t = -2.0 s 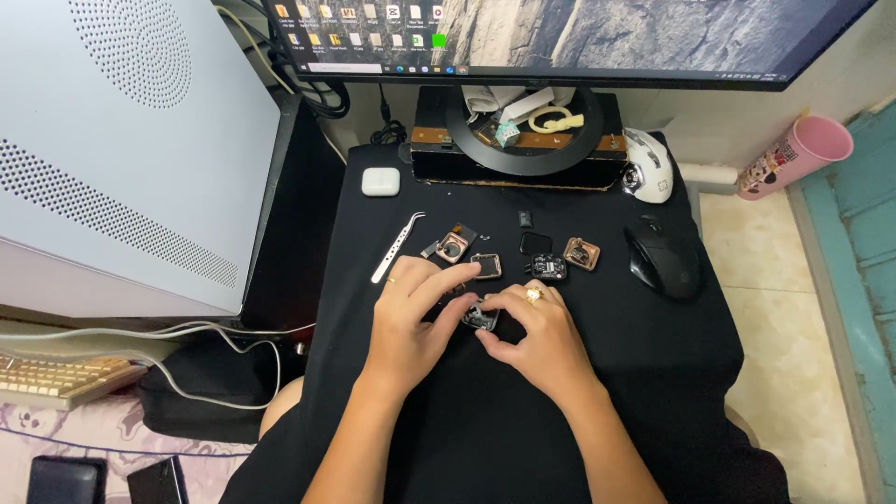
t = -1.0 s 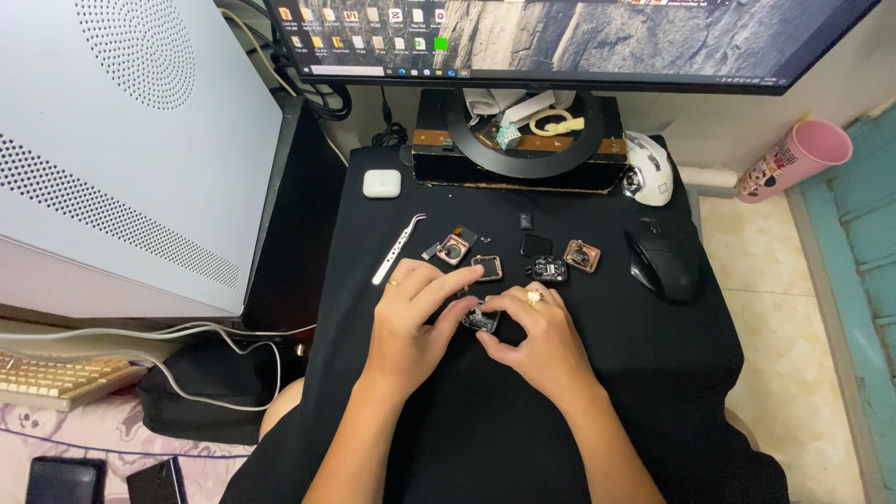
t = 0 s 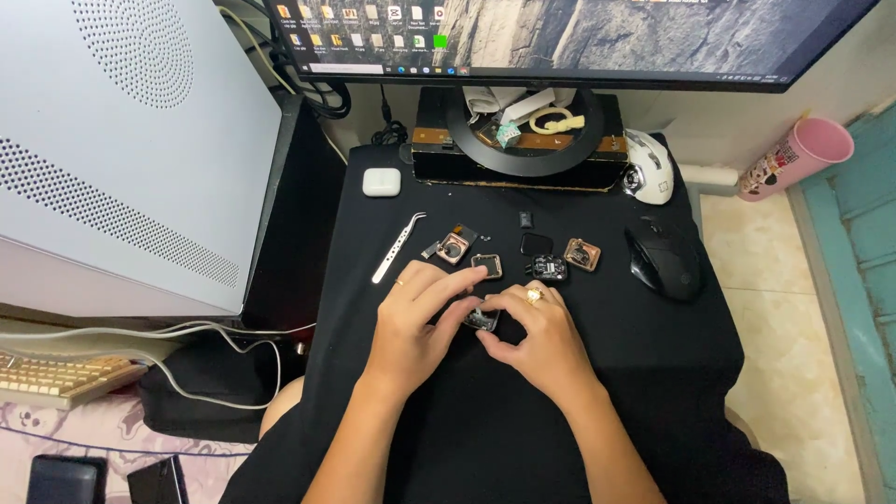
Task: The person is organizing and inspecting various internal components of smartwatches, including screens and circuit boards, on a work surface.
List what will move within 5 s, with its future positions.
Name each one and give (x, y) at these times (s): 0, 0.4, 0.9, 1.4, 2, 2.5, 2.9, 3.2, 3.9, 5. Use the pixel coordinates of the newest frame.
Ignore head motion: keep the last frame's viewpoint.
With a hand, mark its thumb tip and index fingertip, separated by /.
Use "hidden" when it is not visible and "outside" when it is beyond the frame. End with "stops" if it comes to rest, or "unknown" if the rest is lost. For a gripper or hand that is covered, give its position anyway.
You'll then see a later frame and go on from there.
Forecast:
black precision screwdriver: hidden hidden hidden hidden (467, 289) (466, 289) (464, 288) (434, 273) (468, 297) (379, 256)
left hand: (475, 298)/(483, 269) (476, 298)/(487, 267) (478, 301)/(484, 268) (478, 300)/(486, 268) (468, 296)/(480, 263) (466, 293)/(480, 263) (473, 301)/(480, 262) (445, 279)/(439, 236) (466, 297)/(475, 277) (382, 255)/(352, 215)

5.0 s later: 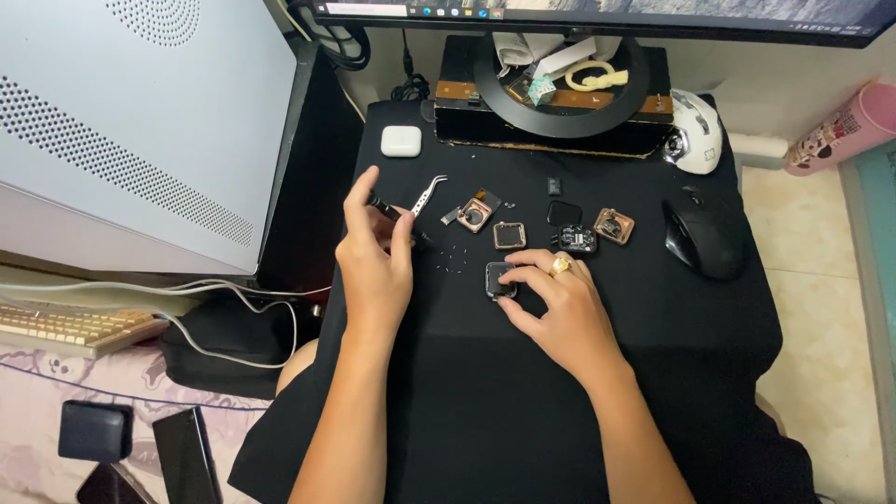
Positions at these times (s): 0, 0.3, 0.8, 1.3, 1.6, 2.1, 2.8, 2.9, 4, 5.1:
black precision screwdriver: (398, 218) (400, 218) (429, 229) (454, 238) (467, 242) (464, 240) (471, 244) (475, 246) (457, 237) (466, 243)
left hand: (401, 217)/(370, 173) (404, 219)/(370, 175) (434, 225)/(394, 180) (462, 238)/(429, 188) (472, 245)/(441, 195) (474, 245)/(444, 196) (479, 249)/(452, 194) (484, 254)/(458, 198) (470, 245)/(445, 202) (480, 249)/(464, 204)
right hand: (505, 297)/(502, 282) (507, 296)/(500, 288) (512, 295)/(503, 294) (508, 287)/(510, 273) (513, 284)/(518, 282) (514, 283)/(520, 287) (514, 282)/(519, 288) (513, 282)/(521, 286) (502, 296)/(496, 274) (503, 295)/(501, 282)

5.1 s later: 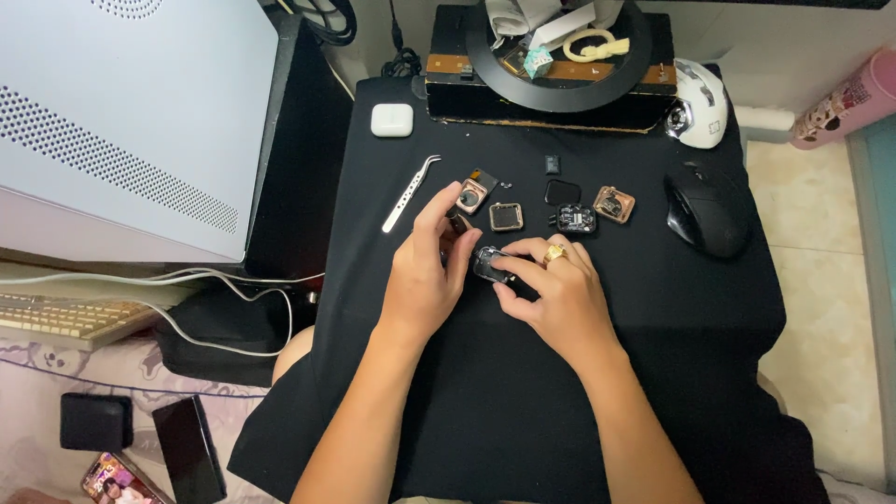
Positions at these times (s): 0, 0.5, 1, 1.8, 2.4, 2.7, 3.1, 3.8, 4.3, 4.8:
black precision screwdriver: (459, 225) (466, 229) (478, 233) (475, 236) (470, 232) (471, 232) (471, 232) (474, 235) stops
left hand: (474, 232)/(456, 185) (480, 233)/(471, 189) (488, 244)/(494, 202) (482, 244)/(488, 200) (481, 242)/(480, 195) (480, 243)/(480, 198) (482, 243)/(481, 197) (483, 244)/(491, 201) stops

